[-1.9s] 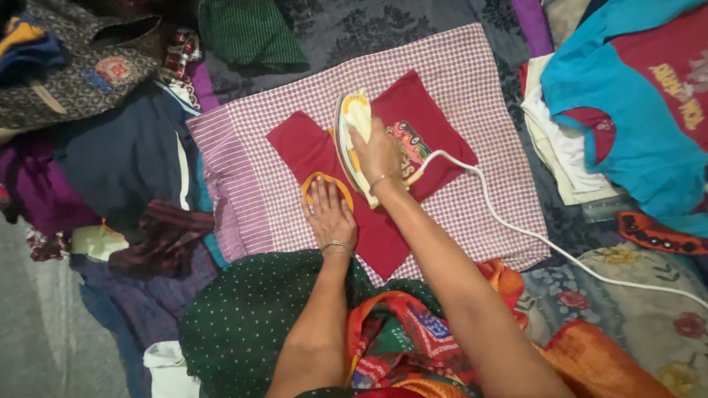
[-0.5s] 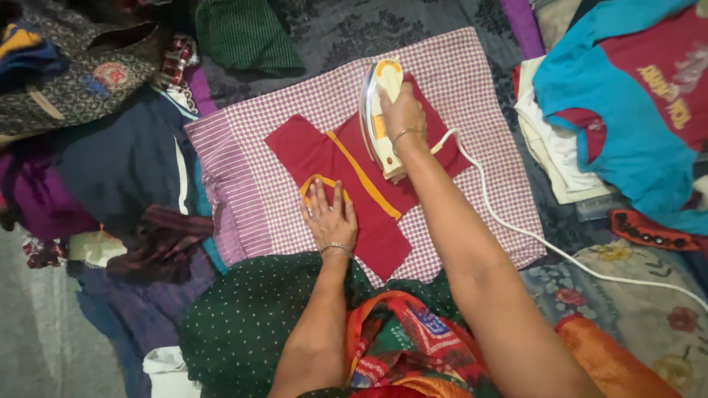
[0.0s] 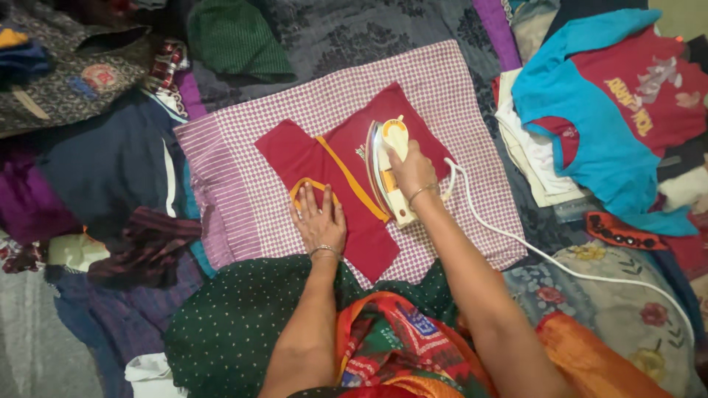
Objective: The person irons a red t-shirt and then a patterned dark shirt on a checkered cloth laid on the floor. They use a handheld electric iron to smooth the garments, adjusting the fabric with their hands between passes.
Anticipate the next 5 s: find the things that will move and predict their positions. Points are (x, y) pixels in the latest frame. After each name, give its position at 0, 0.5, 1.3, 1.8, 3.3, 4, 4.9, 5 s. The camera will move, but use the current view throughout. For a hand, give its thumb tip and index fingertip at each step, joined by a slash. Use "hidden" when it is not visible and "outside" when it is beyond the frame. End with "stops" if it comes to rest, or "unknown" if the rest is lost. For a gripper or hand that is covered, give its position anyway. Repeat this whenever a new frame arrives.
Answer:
cream and yellow electric iron: (392, 171) (390, 122) (412, 172) (405, 132) (335, 164) (342, 201) (317, 164) (319, 166)
left hand: (338, 204)/(326, 185) (341, 205)/(327, 186) (339, 204)/(327, 185) (338, 205)/(326, 185) (332, 208)/(310, 187) (308, 209)/(289, 189) stops
right hand: (389, 150)/(406, 150) (388, 94)/(406, 100) (411, 150)/(428, 154) (403, 107)/(422, 104) (323, 158)/(336, 142) (327, 183)/(343, 168) (301, 147)/(316, 131) (302, 150)/(316, 135)

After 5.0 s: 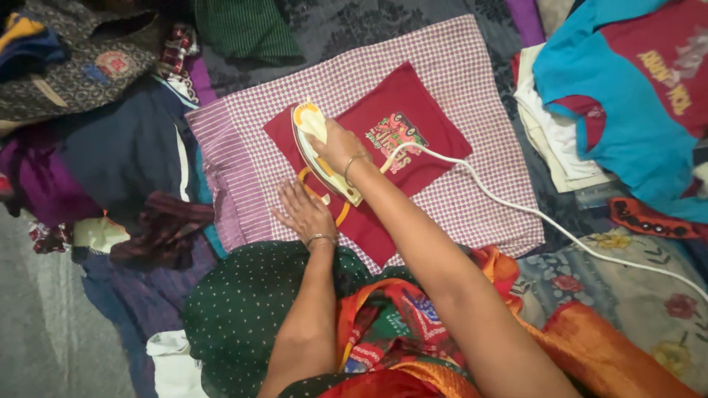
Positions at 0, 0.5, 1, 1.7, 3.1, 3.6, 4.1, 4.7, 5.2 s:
cream and yellow electric iron: (325, 153) (337, 190) (315, 152) (335, 196) (363, 197) (385, 161) (387, 131) (397, 161) (420, 116)
left hand: (312, 196)/(293, 178) (309, 199)/(292, 179) (311, 200)/(290, 176) (305, 192)/(290, 172) (370, 182)/(357, 175) (393, 145)/(383, 139) (398, 120)/(382, 110) (406, 161)/(393, 137) (425, 110)/(415, 92)
right hand: (308, 136)/(323, 122) (321, 175)/(340, 160) (300, 138)/(319, 120) (318, 181)/(335, 164) (435, 181)/(435, 180) (446, 188)/(449, 176) (445, 186)/(453, 174) stops

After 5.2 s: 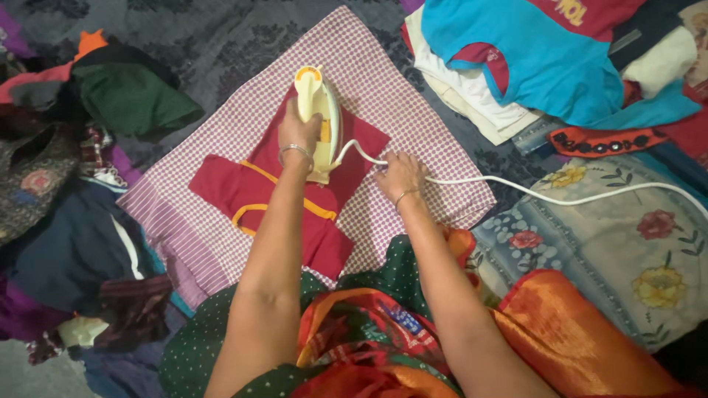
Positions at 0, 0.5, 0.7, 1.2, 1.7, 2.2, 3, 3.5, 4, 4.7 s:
cream and yellow electric iron: (319, 123) (323, 149) (328, 156) (344, 121) (336, 145) (295, 179) (284, 152) (275, 189) (257, 168) (272, 174)
left hand: (318, 116)/(305, 102) (324, 148)/(304, 124) (334, 153)/(314, 130) (344, 116)/(329, 96) (340, 144)/(319, 120) (298, 175)/(277, 159) (288, 146)/(273, 137) (275, 181)/(250, 174) (260, 157)/(232, 153) (277, 169)/(256, 159)
right hand: (376, 174)/(387, 160) (374, 173)/(384, 163) (374, 172)/(383, 162) (377, 172)/(385, 163) (379, 176)/(385, 163) (349, 181)/(366, 152) (345, 194)/(357, 155) (351, 193)/(357, 164) stops

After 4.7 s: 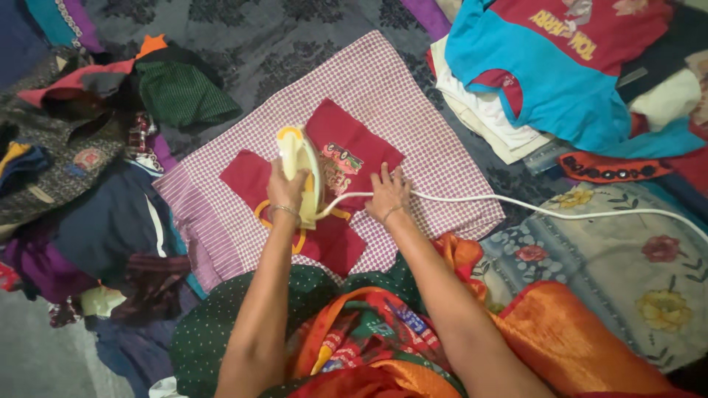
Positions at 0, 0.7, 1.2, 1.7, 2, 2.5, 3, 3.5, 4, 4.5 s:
cream and yellow electric iron: (300, 175) (317, 131) (311, 149) (338, 160) (344, 136) (335, 161) (358, 164) (367, 138) (358, 173) (361, 132)
left hand: (305, 171)/(287, 160) (319, 126)/(303, 110) (317, 145)/(302, 133) (339, 153)/(325, 139) (345, 130)/(331, 115) (340, 157)/(322, 136) (360, 160)/(347, 140) (369, 135)/(357, 115) (362, 172)/(350, 150) (362, 131)/(349, 112)
right hand: (369, 204)/(374, 172) (368, 206)/(377, 176) (370, 203)/(376, 177) (370, 202)/(376, 178) (369, 200)/(378, 177) (374, 199)/(379, 177) (382, 199)/(382, 185) (375, 203)/(384, 171) (384, 206)/(381, 188) (387, 195)/(387, 188)

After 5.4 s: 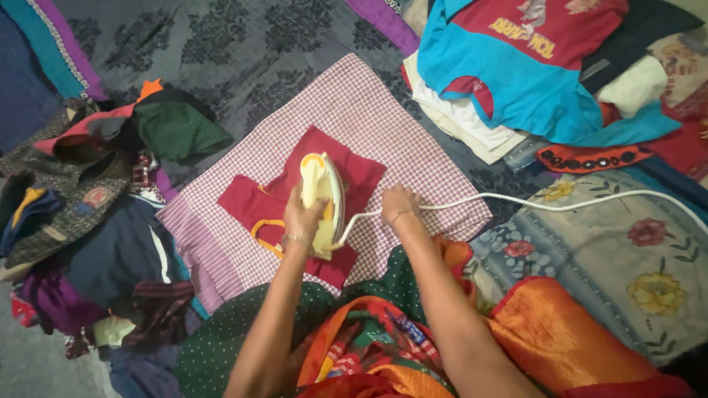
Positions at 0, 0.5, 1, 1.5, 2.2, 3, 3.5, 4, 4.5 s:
cream and yellow electric iron: (323, 203) (323, 209) (321, 196) (332, 230) (321, 191) (295, 217) (294, 199) (294, 234) (320, 214)
left hand: (325, 199)/(307, 182) (323, 200)/(306, 191) (324, 189)/(305, 175) (338, 225)/(317, 215) (324, 183)/(308, 175) (297, 211)/(279, 204) (299, 194)/(277, 187) (299, 228)/(278, 219) (323, 213)/(307, 202)
right hand: (386, 211)/(388, 200) (383, 203)/(385, 193) (384, 209)/(385, 200) (389, 205)/(386, 197) (380, 209)/(375, 190) (362, 223)/(360, 201) (359, 227)/(357, 203) (363, 229)/(359, 203) (364, 222)/(362, 206)

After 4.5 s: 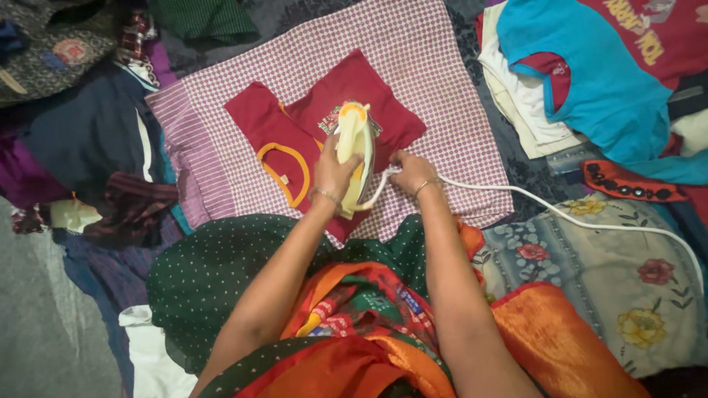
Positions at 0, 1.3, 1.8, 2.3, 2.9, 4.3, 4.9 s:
cream and yellow electric iron: (355, 156) (323, 115) (336, 94) (372, 137) (414, 100) (434, 148) (434, 148)
red t-shirt with yellow trim: (323, 139) (323, 139) (323, 139) (323, 139) (323, 139) (298, 147) (282, 145)
left hand: (360, 156)/(343, 137) (331, 108)/(313, 98) (344, 87)/(317, 66) (379, 135)/(360, 119) (424, 96)/(404, 80) (297, 196)/(282, 190) (294, 185)/(303, 190)
right hand: (392, 177)/(393, 159) (389, 175)/(396, 167) (393, 171)/(397, 163) (430, 163)/(441, 160) (487, 154)/(499, 151) (313, 221)/(314, 199) (311, 201)/(312, 194)

